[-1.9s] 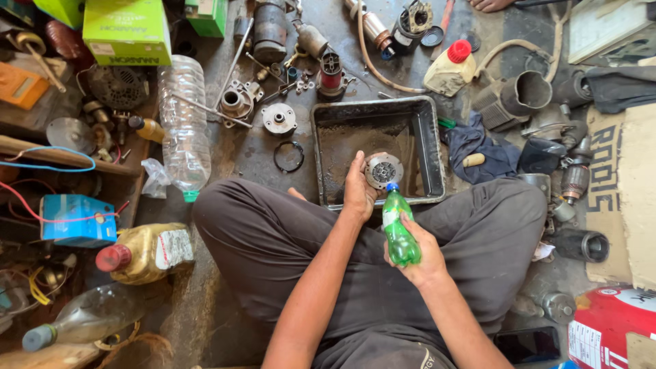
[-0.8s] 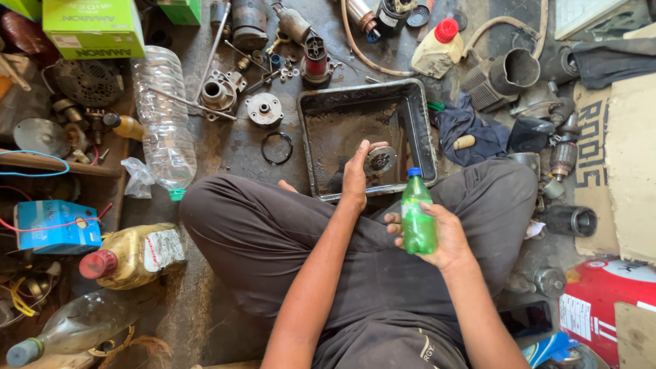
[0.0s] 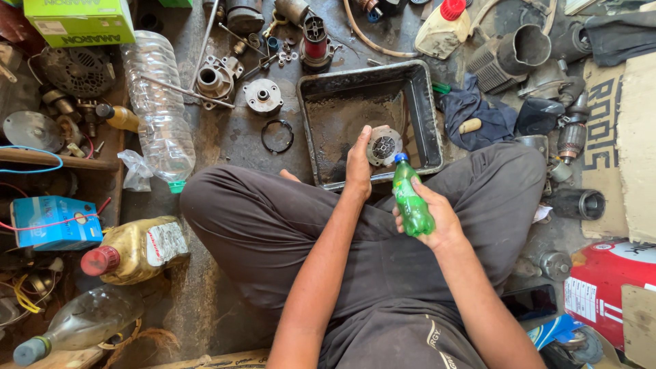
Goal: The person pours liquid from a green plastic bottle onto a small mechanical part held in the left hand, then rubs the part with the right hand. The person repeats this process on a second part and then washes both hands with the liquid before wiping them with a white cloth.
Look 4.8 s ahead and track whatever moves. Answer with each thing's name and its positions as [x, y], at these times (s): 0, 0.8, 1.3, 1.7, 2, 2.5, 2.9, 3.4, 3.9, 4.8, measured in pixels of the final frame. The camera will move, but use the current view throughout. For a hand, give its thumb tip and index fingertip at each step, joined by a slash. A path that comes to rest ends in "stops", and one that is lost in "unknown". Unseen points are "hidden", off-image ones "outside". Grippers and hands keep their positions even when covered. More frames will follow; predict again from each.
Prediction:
round perforated metal plate: [384, 147] [385, 145] [386, 144] [388, 146] [391, 146] [393, 149] [394, 149] [398, 154] [404, 155] [405, 153]
left hand: [365, 129]/[386, 130] [384, 154]/[383, 132] [385, 153]/[384, 130] [383, 155]/[382, 133] [386, 158]/[388, 129] [388, 159]/[384, 136] [391, 160]/[394, 133] [396, 163]/[397, 138] [401, 170]/[409, 139] [380, 129]/[410, 136]
right hand: [416, 181]/[400, 192] [420, 187]/[403, 201] [423, 186]/[408, 199] [424, 182]/[408, 195] stops

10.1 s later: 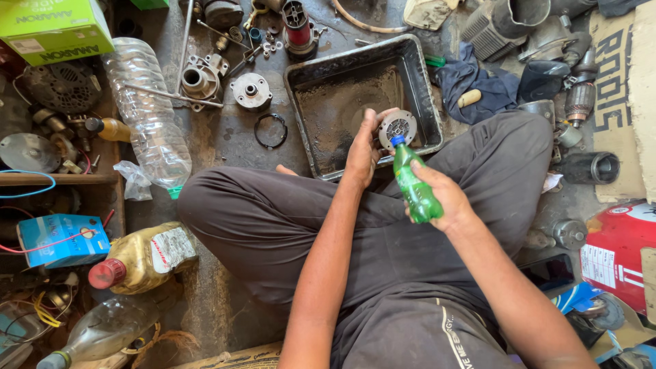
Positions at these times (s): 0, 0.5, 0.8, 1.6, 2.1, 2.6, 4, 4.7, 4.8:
green plastic bottle with blue cap: [415, 182] [434, 183] [429, 174] [433, 177] [418, 185] [416, 190] [496, 131] [508, 154] [500, 156]
round perforated metal plate: [398, 129] [398, 129] [397, 133] [395, 130] [400, 138] [397, 130] [247, 98] [263, 133] [263, 133]
left hand: [367, 111]/[397, 113] [396, 146]/[396, 110] [399, 140]/[398, 113] [382, 125]/[393, 112] [375, 116]/[399, 117] [369, 111]/[395, 113] [279, 111]/[261, 97] [389, 49]/[379, 42] [378, 47]/[376, 44]
right hand: [417, 164]/[406, 176] [439, 163]/[425, 171] [432, 155]/[417, 167] [437, 158]/[423, 167] [420, 164]/[408, 173] [417, 171]/[407, 187] [508, 124]/[496, 114] [520, 146]/[508, 141] [513, 150]/[502, 145]

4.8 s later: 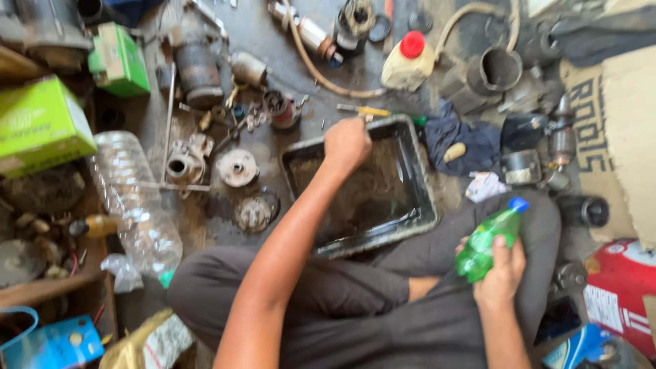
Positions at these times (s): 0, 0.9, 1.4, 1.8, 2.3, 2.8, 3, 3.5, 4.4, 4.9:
green plastic bottle with blue cap: [490, 242] [497, 234] [499, 233] [495, 235] [497, 235] [497, 234] [496, 234] [427, 274] [418, 275] [420, 278]
small round metal part: hidden [384, 117] [384, 117] [384, 117] [384, 117] [384, 120] [381, 143] [371, 208] [393, 218] [397, 223]
left hand: [363, 128]/[362, 123] [381, 104]/[376, 103] [377, 103]/[387, 97] [375, 118]/[380, 109] [382, 93]/[382, 92] [382, 127]/[369, 109] [391, 95]/[380, 97] [366, 194]/[372, 196] [396, 213]/[399, 209] [398, 209]/[400, 208]
right hand: [502, 239]/[491, 229] [508, 228]/[493, 221] [510, 229]/[495, 219] [509, 231]/[493, 222] [508, 232]/[493, 223] [507, 232]/[492, 222] [508, 232]/[493, 221] [431, 262]/[413, 265] [423, 255]/[410, 266] [425, 260]/[414, 269]

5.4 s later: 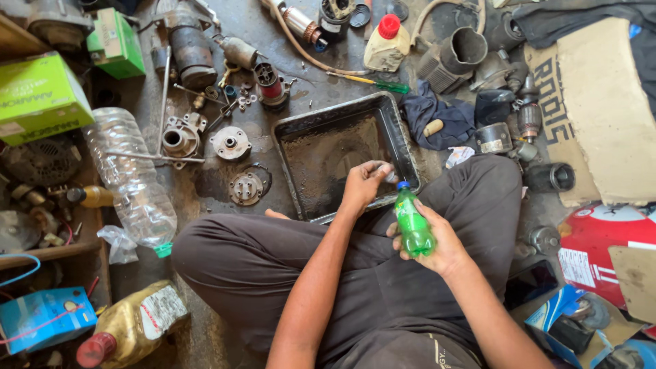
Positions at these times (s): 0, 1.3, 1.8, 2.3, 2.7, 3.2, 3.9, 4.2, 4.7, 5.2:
left hand: [389, 166]/[394, 164] [397, 177]/[401, 167] [397, 179]/[397, 164] [391, 163]/[399, 175] [398, 173]/[396, 167] [387, 164]/[396, 162] [381, 159]/[395, 161] [392, 176]/[393, 157] [396, 179]/[394, 155] [398, 180]/[401, 156]
right hand: [421, 200]/[398, 213] [417, 204]/[410, 212] [419, 205]/[411, 214] [420, 206]/[412, 217] [423, 205]/[416, 216] [423, 205]/[413, 216] [423, 207]/[414, 211] [425, 204]/[416, 215] [421, 208]/[412, 219] [416, 205]/[409, 212]

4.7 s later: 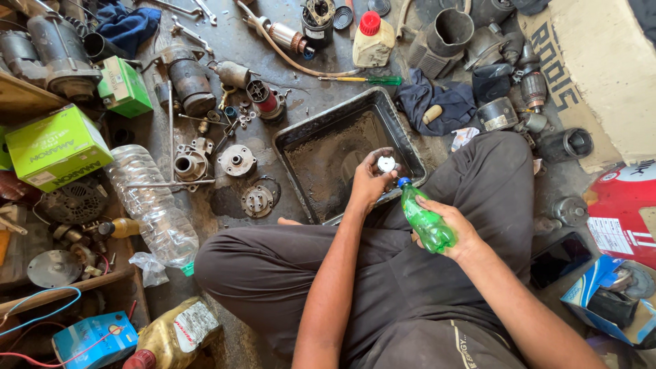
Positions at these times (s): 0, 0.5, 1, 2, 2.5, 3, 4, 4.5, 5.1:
left hand: [396, 173]/[391, 150] [398, 174]/[397, 150] [397, 176]/[399, 152] [399, 179]/[402, 154] [397, 166]/[399, 160] [389, 159]/[399, 161] [389, 161]/[397, 158] [398, 170]/[399, 156] [380, 156]/[395, 156]

